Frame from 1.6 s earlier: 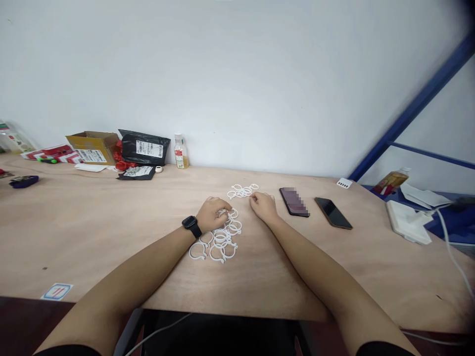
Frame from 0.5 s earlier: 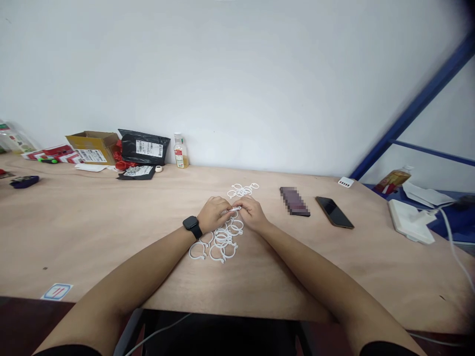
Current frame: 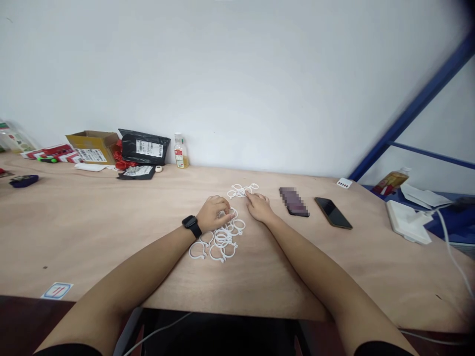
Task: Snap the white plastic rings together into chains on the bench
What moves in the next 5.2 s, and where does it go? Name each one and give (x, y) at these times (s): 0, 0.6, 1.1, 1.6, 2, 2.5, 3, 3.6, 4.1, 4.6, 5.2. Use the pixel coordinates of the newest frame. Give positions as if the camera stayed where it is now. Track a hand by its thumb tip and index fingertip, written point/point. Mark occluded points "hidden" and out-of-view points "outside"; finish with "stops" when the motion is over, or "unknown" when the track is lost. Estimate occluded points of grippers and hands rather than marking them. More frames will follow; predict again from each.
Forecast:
white plastic ring: (246, 194) (231, 202) (231, 205) (233, 213) (233, 213) hidden hidden hidden hidden hidden hidden
white plastic ring: (240, 192) (240, 192) (240, 192) (240, 192) (240, 192) (244, 198) (245, 200) (242, 204) stops
left hand: (234, 215)/(228, 216) (228, 205)/(230, 198) (228, 208)/(230, 203) (227, 207)/(230, 206) (223, 210)/(228, 212) (226, 213)/(231, 213) (228, 209)/(229, 212) stops
right hand: (249, 203)/(244, 192) (238, 205)/(230, 201) (236, 205)/(230, 201) (243, 204)/(238, 197) (245, 202)/(242, 202) (244, 201)/(242, 198) (245, 203)/(241, 201) (248, 204)/(242, 207) (247, 202)/(238, 193) (244, 204)/(241, 196) (246, 205)/(243, 205)

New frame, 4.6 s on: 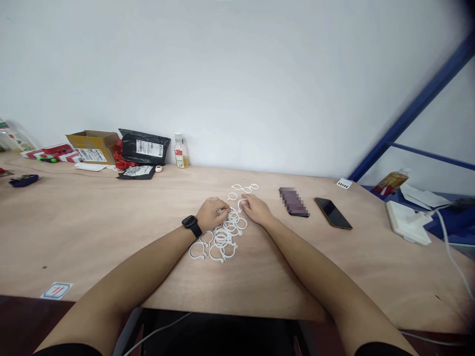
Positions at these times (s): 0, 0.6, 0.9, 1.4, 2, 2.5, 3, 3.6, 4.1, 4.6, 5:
white plastic ring: (242, 204) (241, 205) (235, 205) (235, 205) (235, 205) (234, 207) (235, 207) (234, 214) hidden hidden hidden
white plastic ring: (232, 196) (232, 196) (232, 196) (232, 196) (232, 196) (232, 196) (232, 196) (233, 199) (233, 206) (232, 205) (244, 211)
left hand: (229, 210)/(229, 212) (228, 210)/(230, 212) (228, 209)/(230, 212) (229, 208)/(231, 204) (229, 208)/(231, 205) (229, 209)/(231, 206) (229, 209)/(232, 206) (230, 209)/(231, 207) (228, 208)/(230, 205) (227, 207)/(232, 200) (226, 205)/(231, 197)
right hand: (243, 204)/(241, 196) (246, 205)/(242, 205) (246, 199)/(243, 198) (244, 208)/(238, 208) (243, 206)/(235, 205) (245, 207)/(238, 210) (243, 205)/(234, 198) (239, 205)/(231, 199) (238, 208)/(238, 209) (235, 206)/(233, 207) (248, 197)/(244, 190)

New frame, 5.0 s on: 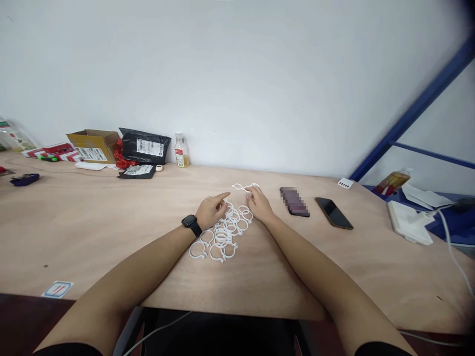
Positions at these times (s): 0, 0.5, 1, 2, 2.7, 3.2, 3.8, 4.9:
white plastic ring: (248, 189) (246, 193) (250, 192) (242, 198) (242, 204) (242, 204) hidden hidden
white plastic ring: (255, 185) (255, 185) (255, 185) (255, 185) (253, 187) (249, 189) (229, 197) (230, 208)
white plastic ring: (237, 186) (237, 186) (237, 186) (237, 186) (237, 186) (236, 186) (235, 197) (237, 200)
left hand: (226, 204)/(231, 197) (220, 205)/(229, 202) (221, 201)/(228, 197) (221, 205)/(228, 205) (221, 206)/(228, 209) (222, 207)/(229, 208) (221, 202)/(226, 194) (221, 200)/(226, 199)
right hand: (248, 196)/(244, 189) (246, 196)/(243, 187) (251, 195)/(247, 192) (248, 202)/(239, 195) (250, 193)/(250, 184) (244, 193)/(240, 188) (234, 200)/(232, 201) (240, 200)/(237, 195)

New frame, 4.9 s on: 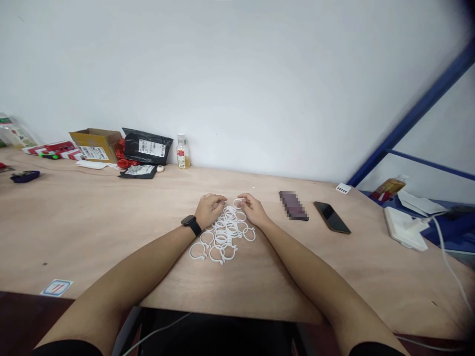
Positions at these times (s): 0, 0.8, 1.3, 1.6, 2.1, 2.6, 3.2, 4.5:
white plastic ring: (238, 203) (239, 200) (235, 205) (233, 206) (233, 206) (235, 205) (233, 209) (232, 214)
right hand: (241, 203)/(237, 198) (241, 202)/(238, 195) (241, 205)/(235, 202) (243, 206)/(235, 206) (242, 208)/(235, 207) (244, 206)/(235, 201) (242, 207)/(235, 207) (239, 208)/(232, 204)

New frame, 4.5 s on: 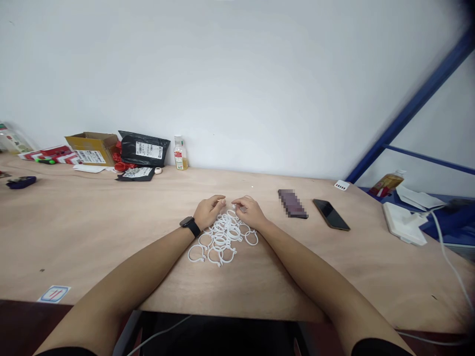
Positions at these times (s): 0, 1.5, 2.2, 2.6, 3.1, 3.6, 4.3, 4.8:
white plastic ring: hidden (229, 208) (238, 200) (246, 195) (247, 191) stops
white plastic ring: hidden hidden hidden hidden (220, 210) (221, 206) (230, 200) (230, 205)
left hand: (224, 201)/(227, 199) (228, 207)/(229, 209) (221, 204)/(226, 203) (217, 209)/(219, 211) (218, 208)/(219, 208) (220, 203)/(221, 201) (224, 203)/(226, 199) (229, 206)/(228, 205)
right hand: (238, 207)/(231, 204) (233, 205)/(230, 207) (238, 201)/(234, 198) (244, 200)/(241, 197) (244, 202)/(241, 198) (227, 214)/(223, 204) (231, 206)/(231, 206) (231, 207)/(228, 206)

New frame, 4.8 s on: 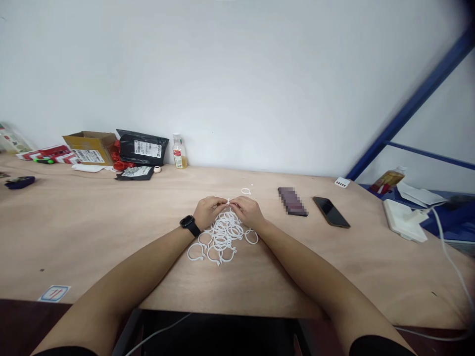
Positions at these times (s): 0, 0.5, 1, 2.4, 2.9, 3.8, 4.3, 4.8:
white plastic ring: (229, 204) (228, 203) (228, 207) (246, 194) stops
left hand: (228, 204)/(227, 203) (226, 204)/(228, 203) (226, 205)/(227, 206) (228, 205)/(228, 204) (228, 206)/(229, 206) (226, 217)/(229, 217) (225, 208)/(229, 207) (226, 208)/(230, 205)

